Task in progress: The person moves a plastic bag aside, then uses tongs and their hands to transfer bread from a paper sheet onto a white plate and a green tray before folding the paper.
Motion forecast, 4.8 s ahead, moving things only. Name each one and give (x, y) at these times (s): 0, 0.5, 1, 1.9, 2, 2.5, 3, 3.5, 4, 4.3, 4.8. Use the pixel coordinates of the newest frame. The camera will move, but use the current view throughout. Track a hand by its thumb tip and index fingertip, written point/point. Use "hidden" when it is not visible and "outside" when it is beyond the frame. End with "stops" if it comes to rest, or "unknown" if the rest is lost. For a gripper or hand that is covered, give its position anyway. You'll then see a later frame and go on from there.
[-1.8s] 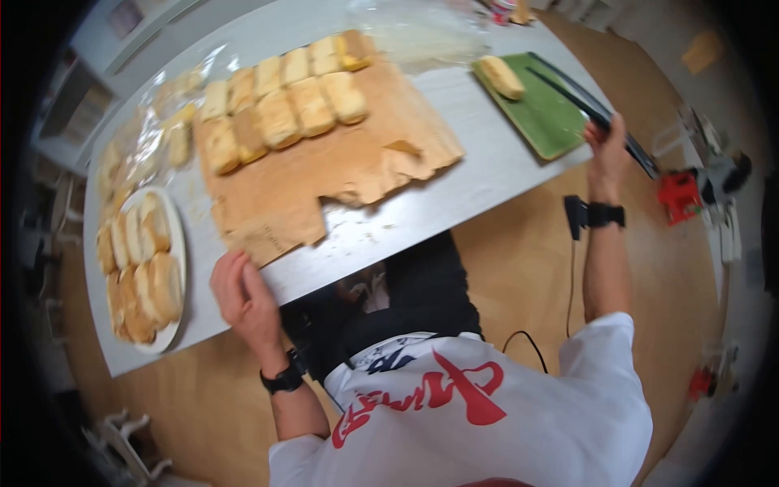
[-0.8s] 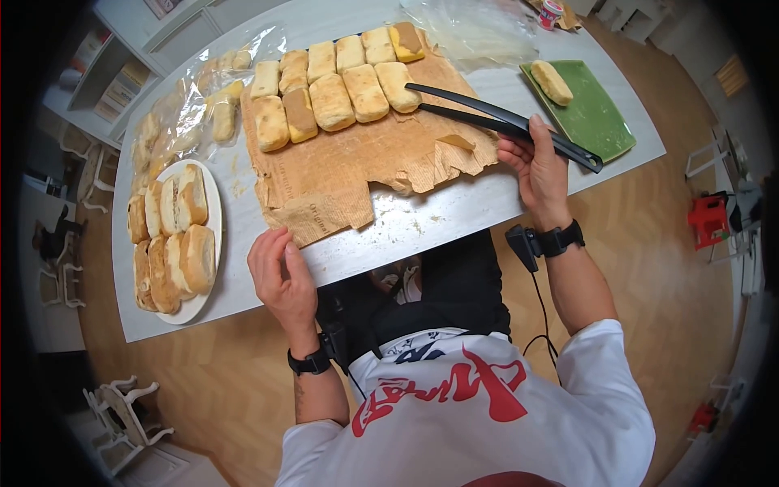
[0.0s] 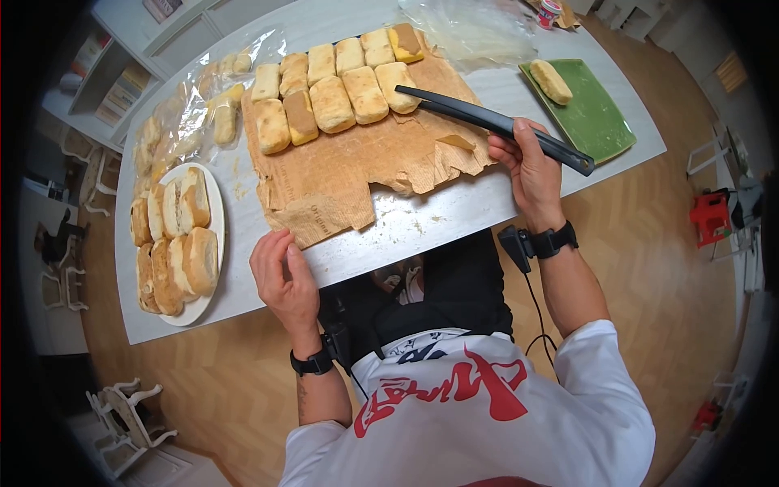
black tongs: (497, 122) (506, 123) (528, 122) (644, 149) (641, 147) (639, 140) (635, 146) (623, 145) (623, 142) (630, 165) (613, 186)
pale golden bread roll: (398, 88) (402, 89) (425, 77) (593, 92) (588, 93) (580, 90) (581, 89) (574, 86) stops
right hand: (522, 123)/(513, 120) (532, 125)/(522, 121) (556, 127)/(545, 121) (659, 158)/(653, 156) (656, 154)/(650, 152) (653, 144)/(647, 143) (646, 150)/(640, 148) (633, 149)/(628, 149) (633, 146)/(628, 145) (639, 175)/(633, 169) (622, 194)/(620, 188)

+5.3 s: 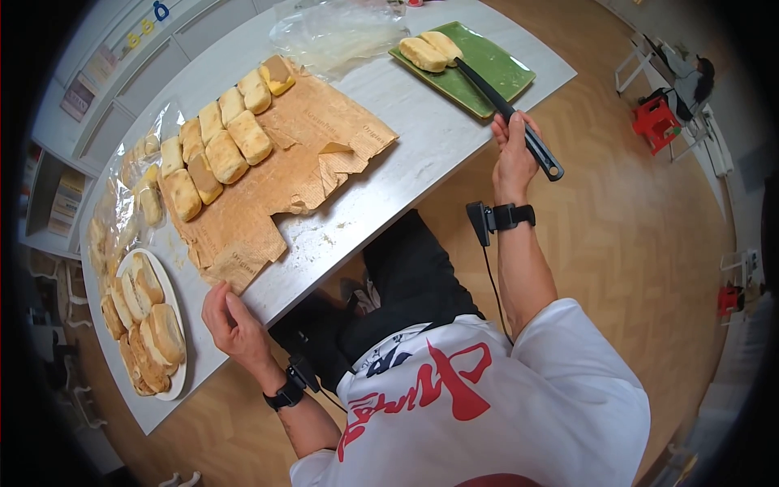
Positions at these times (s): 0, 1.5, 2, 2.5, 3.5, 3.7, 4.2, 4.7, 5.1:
black tongs: (509, 114) (500, 64) (498, 61) (509, 60) (347, 126) (335, 128) (331, 128) (352, 128) (345, 142)
right hand: (518, 116)/(517, 112) (506, 60)/(506, 60) (504, 57)/(503, 57) (517, 56)/(516, 57) (366, 111)/(363, 118) (353, 114)/(352, 119) (349, 118)/(348, 118) (374, 119)/(370, 116) (359, 136)/(359, 129)

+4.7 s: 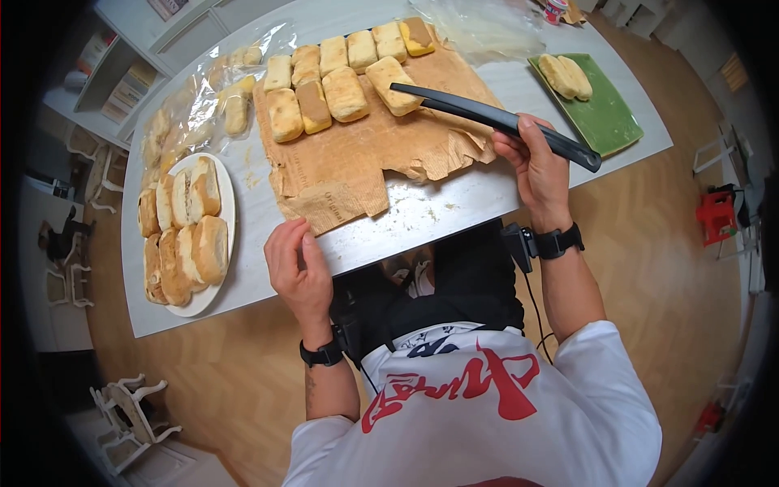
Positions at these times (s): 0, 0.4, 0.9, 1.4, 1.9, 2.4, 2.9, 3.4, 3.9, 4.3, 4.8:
black tongs: (498, 119) (491, 130) (500, 123) (623, 116) (654, 140) (641, 125) (658, 128) (641, 120) (635, 114) stops
pale golden bread roll: (394, 86) (390, 95) (387, 84) (557, 39) (611, 81) (589, 76) (599, 82) (595, 81) (590, 76) stops
right hand: (524, 121)/(517, 116) (509, 131)/(506, 123) (531, 127)/(520, 122) (643, 134)/(636, 125) (666, 149)/(662, 146) (655, 131)/(650, 129) (670, 128)/(663, 130) (650, 122)/(646, 122) (644, 116)/(640, 116) stops

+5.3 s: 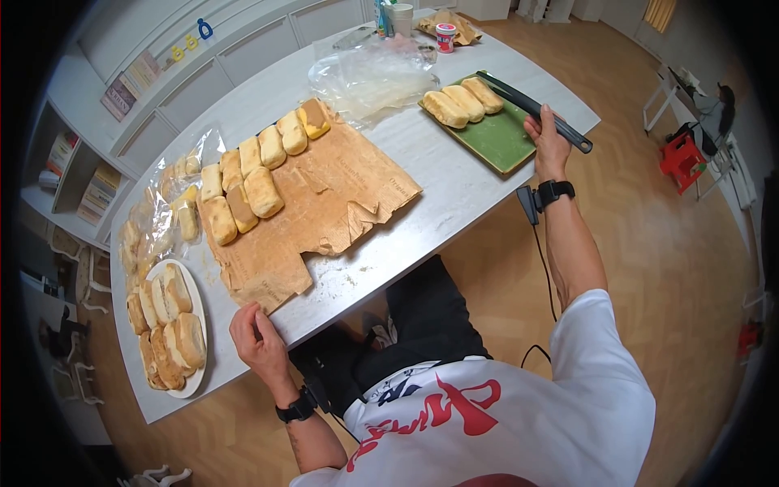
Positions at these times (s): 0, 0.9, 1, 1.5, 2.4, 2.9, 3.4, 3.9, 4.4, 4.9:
black tongs: (537, 110) (383, 183) (364, 194) (341, 206) (328, 212) (347, 210) (384, 191) (464, 149) (578, 121) (570, 126)
pale golden bread roll: (263, 192) (263, 192) (263, 192) (263, 192) (262, 193) (263, 193) (290, 176) (369, 115) (517, 77) (512, 93)
right hand: (544, 107)/(544, 109) (417, 170)/(405, 172) (393, 182)/(385, 182) (364, 203)/(361, 204) (348, 210)/(349, 204) (373, 209)/(369, 202) (413, 187)/(405, 183) (497, 154)/(488, 149) (595, 127)/(591, 124) (584, 128)/(580, 130)

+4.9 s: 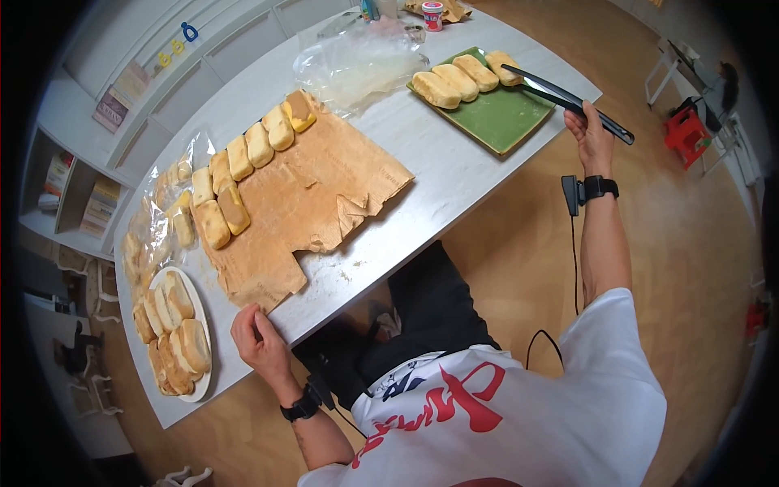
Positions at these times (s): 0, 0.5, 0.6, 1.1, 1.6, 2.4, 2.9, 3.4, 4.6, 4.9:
black tongs: (570, 101) (575, 113) (576, 117) (578, 118) (576, 118) (587, 139) (569, 130) (563, 118) (555, 125) (553, 124)
pale golden bread roll: (505, 68) (507, 74) (509, 75) (511, 79) (508, 74) (509, 76) (500, 70) (493, 66) stops
right hand: (585, 103)/(580, 105) (587, 113)/(583, 115) (588, 117)/(584, 119) (592, 116)/(589, 119) (591, 121)/(590, 119) (599, 144)/(598, 141) (581, 135)/(582, 133) (575, 121)/(575, 120) (570, 130)/(568, 128) (569, 129)/(567, 126)

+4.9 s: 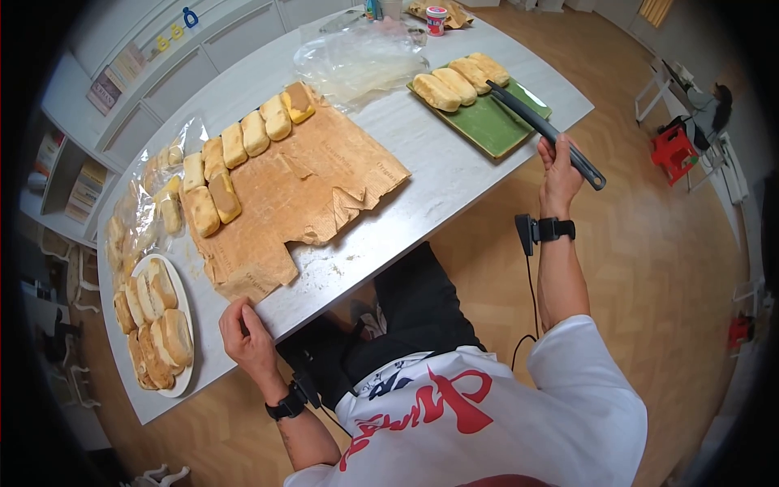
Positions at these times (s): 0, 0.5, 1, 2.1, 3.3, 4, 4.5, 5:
black tongs: (548, 131) (533, 142) hidden (438, 172) (300, 217) (290, 206) (296, 195) (270, 212)
right hand: (563, 137)/(561, 134) (561, 150)/(554, 149) unknown

